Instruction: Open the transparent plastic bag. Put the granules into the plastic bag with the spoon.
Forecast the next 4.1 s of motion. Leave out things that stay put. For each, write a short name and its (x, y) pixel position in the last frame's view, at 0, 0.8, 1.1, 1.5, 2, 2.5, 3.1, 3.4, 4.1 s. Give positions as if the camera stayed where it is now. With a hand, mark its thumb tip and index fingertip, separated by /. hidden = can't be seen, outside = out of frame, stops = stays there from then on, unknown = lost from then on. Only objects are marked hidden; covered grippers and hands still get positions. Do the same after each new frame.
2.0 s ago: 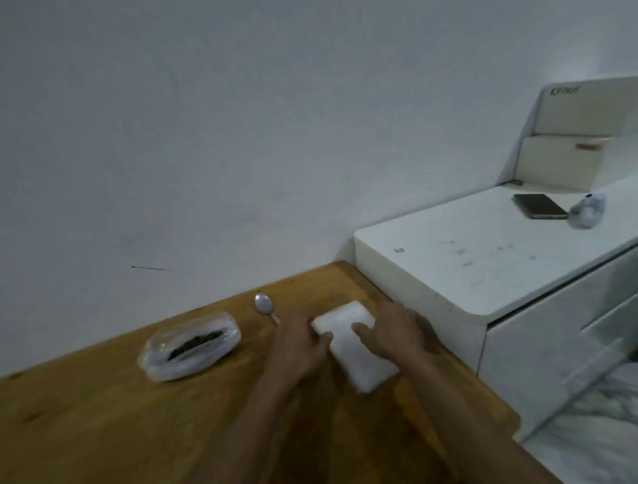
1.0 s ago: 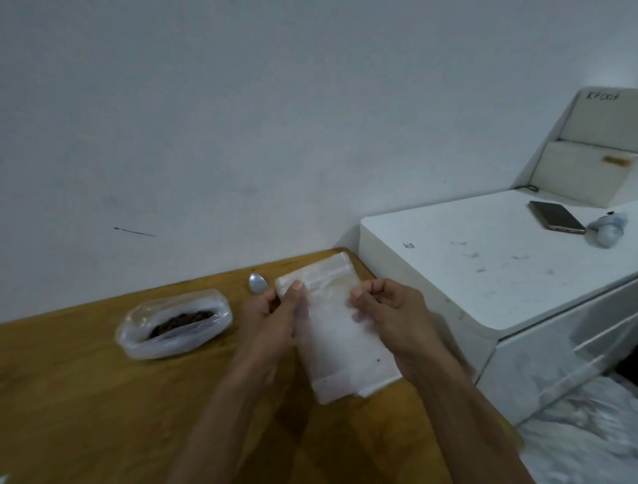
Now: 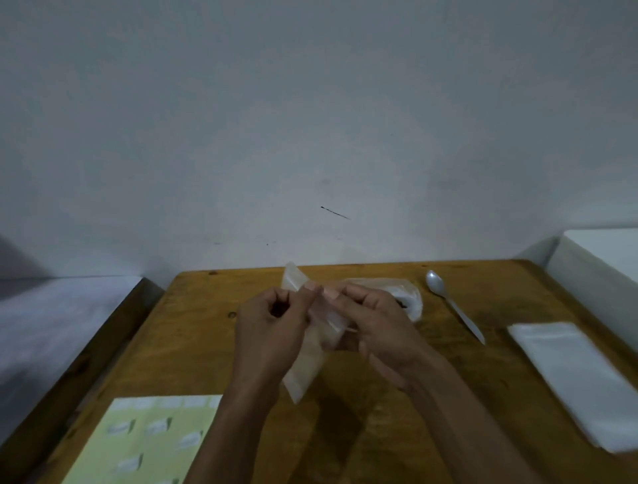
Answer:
translucent zip pouch: (311, 336) (340, 337) (351, 349) (346, 349) (343, 346) (341, 349) (337, 336) (343, 335) (349, 340)
metal spoon: (453, 304) (453, 304) (453, 304) (453, 304) (453, 304) (453, 304) (451, 304) (453, 280) (419, 316)
left hand: (314, 281)/(314, 308) (332, 303)/(335, 327) (345, 312)/(346, 338) (367, 322)/(345, 324) (396, 405)/(366, 293) (377, 376)/(359, 313) (379, 357)/(334, 295) (384, 366)/(341, 295) (392, 377)/(347, 301)
right hand: (325, 290)/(307, 292) (355, 304)/(352, 317) (361, 312)/(368, 302) (363, 331)/(345, 303) (357, 348)/(340, 310) (357, 342)/(345, 321) (458, 314)/(467, 323) (474, 279)/(475, 292) (429, 300)/(434, 310)

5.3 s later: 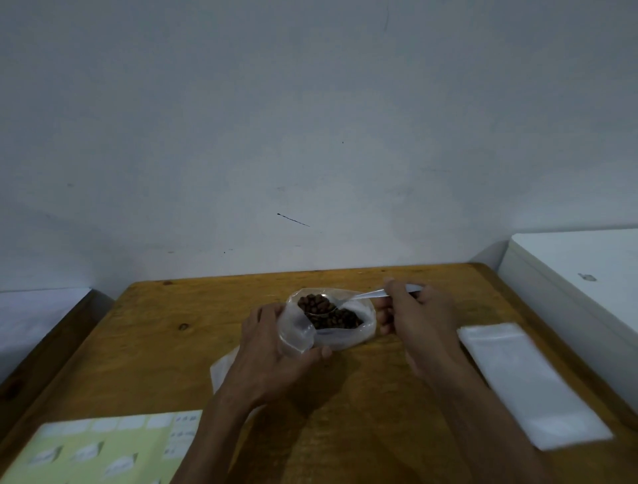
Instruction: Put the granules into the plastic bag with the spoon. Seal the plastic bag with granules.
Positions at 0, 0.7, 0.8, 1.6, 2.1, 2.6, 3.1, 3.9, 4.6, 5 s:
translucent zip pouch: (287, 336) (285, 342) (285, 342) (291, 333) (285, 336) (295, 335) (294, 335) (274, 325) (276, 343) (279, 383)
metal spoon: (357, 297) (369, 319) (370, 320) (356, 310) (363, 322) (372, 315) (367, 318) stops
left hand: (329, 351)/(288, 303) (328, 355)/(281, 302) (327, 356)/(280, 302) (335, 351)/(290, 292) (328, 352)/(284, 295) (335, 354)/(290, 297) (339, 356)/(295, 295) (321, 338)/(265, 277) (243, 294)/(254, 297) (260, 325)/(273, 322)
right hand: (386, 279)/(377, 294) (383, 302)/(376, 325) (394, 306)/(380, 323) (381, 296)/(372, 316) (384, 309)/(372, 325) (402, 306)/(394, 316) (399, 311)/(386, 325) (332, 308)/(337, 303) (303, 292)/(306, 288) (287, 324)/(288, 321)

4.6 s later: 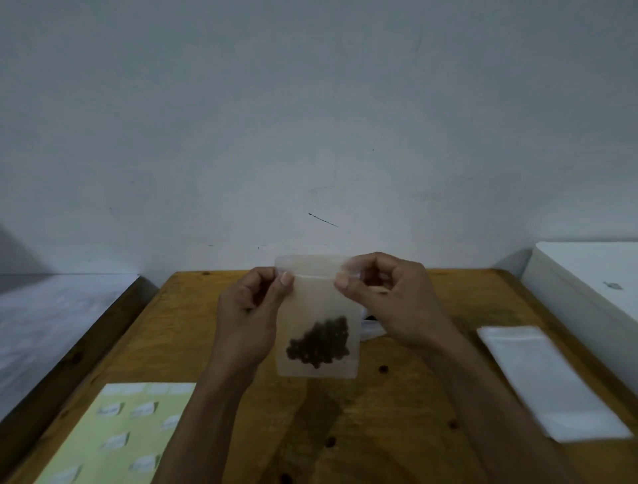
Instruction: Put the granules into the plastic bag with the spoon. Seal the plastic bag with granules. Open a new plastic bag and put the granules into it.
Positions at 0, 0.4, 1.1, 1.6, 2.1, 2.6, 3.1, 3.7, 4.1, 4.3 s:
translucent zip pouch: (318, 317) (320, 352) (319, 361) (320, 373) (249, 476) (274, 452) (282, 433) stops
translucent zip pouch: hidden hidden hidden hidden hidden hidden hidden (529, 376) (534, 371) (538, 363)
left hand: (288, 276)/(296, 281) (303, 303)/(313, 302) (286, 305)/(290, 325) (297, 314)/(296, 331) (237, 393)/(236, 408) (258, 387)/(246, 396) (284, 354)/(267, 350) (514, 352)/(497, 347) (522, 361)/(488, 336) (521, 350)/(487, 330)
right hand: (340, 277)/(342, 274) (327, 303)/(326, 302) (354, 297)/(349, 310) (324, 318)/(328, 314) (285, 415)/(285, 394) (298, 399)/(309, 367) (313, 375)/(329, 338) (525, 359)/(565, 359) (547, 359)/(576, 344) (557, 351)/(577, 359)

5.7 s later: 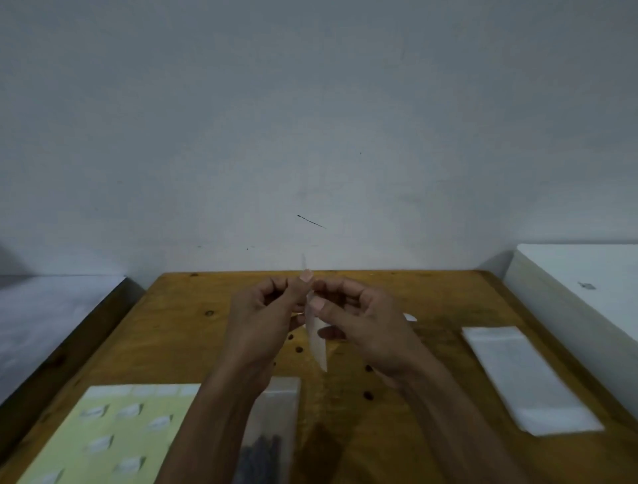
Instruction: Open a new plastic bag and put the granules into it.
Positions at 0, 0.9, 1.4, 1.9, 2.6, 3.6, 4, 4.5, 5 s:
translucent zip pouch: (314, 324) (317, 328) (314, 335) (300, 324) (287, 331) (298, 325) (301, 323) (297, 317) (296, 317)
metal spoon: (410, 317) (410, 317) (410, 317) (410, 317) (410, 317) (375, 314) (381, 293) (379, 282) (373, 314)
left hand: (307, 276)/(315, 294) (320, 285)/(323, 319) (310, 302)/(296, 329) (336, 378)/(311, 271) (321, 361)/(305, 293) (330, 350)/(302, 285) (336, 348)/(305, 287) (338, 333)/(299, 282) (330, 335)/(295, 281)
right hand: (314, 302)/(308, 284) (334, 295)/(328, 310) (342, 296)/(345, 303) (327, 311)/(316, 285) (359, 294)/(364, 286) (398, 301)/(385, 309) (418, 280)/(403, 287) (403, 270)/(391, 276) (402, 302)/(389, 308)

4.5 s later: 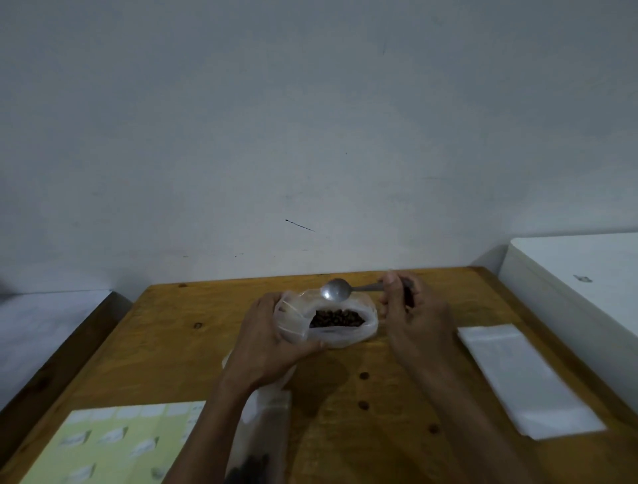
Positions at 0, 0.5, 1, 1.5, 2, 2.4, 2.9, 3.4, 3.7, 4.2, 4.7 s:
translucent zip pouch: (285, 327) (284, 328) (296, 330) (288, 327) (280, 329) (294, 328) (290, 328) (279, 326) (281, 330) (295, 375) (314, 378)
metal spoon: (367, 288) (365, 320) (360, 294) (372, 309) (363, 317) (371, 296) (374, 291) (354, 329) stops
left hand: (328, 343)/(287, 290) (320, 345)/(282, 289) (331, 347)/(293, 292) (322, 340)/(283, 290) (320, 347)/(279, 295) (326, 344)/(288, 291) (328, 339)/(287, 287) (329, 329)/(269, 275) (328, 334)/(268, 268) (284, 308)/(290, 313) (304, 311)/(310, 309)
right hand: (391, 275)/(379, 281) (394, 306)/(381, 312) (395, 273)/(379, 284) (388, 294)/(379, 300) (391, 303)/(378, 310) (411, 280)/(395, 289) (409, 280)/(393, 289) (345, 308)/(355, 295) (306, 297)/(308, 309) (310, 317)/(314, 308) (319, 310)/(321, 314)

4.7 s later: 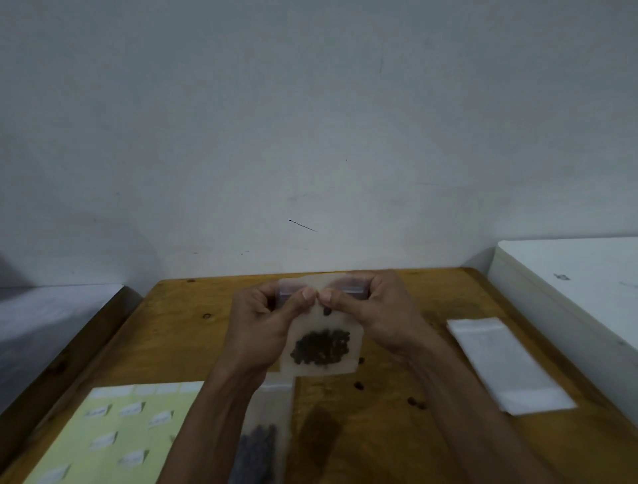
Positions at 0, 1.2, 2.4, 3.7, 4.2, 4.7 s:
translucent zip pouch: (321, 327) (317, 442) (317, 425) stops
translucent zip pouch: (508, 366) (508, 366) (508, 366) (419, 333) (276, 312) (288, 312)
left hand: (309, 291)/(314, 291) (301, 372)/(287, 384) (476, 350)/(465, 347) (400, 277)/(394, 302) (283, 262)/(282, 289) (278, 281)/(288, 295)
right hand: (323, 291)/(324, 295) (337, 376)/(341, 380) (489, 338)/(519, 334) (440, 281)/(437, 274) (281, 290)/(283, 286) (288, 290)/(279, 291)

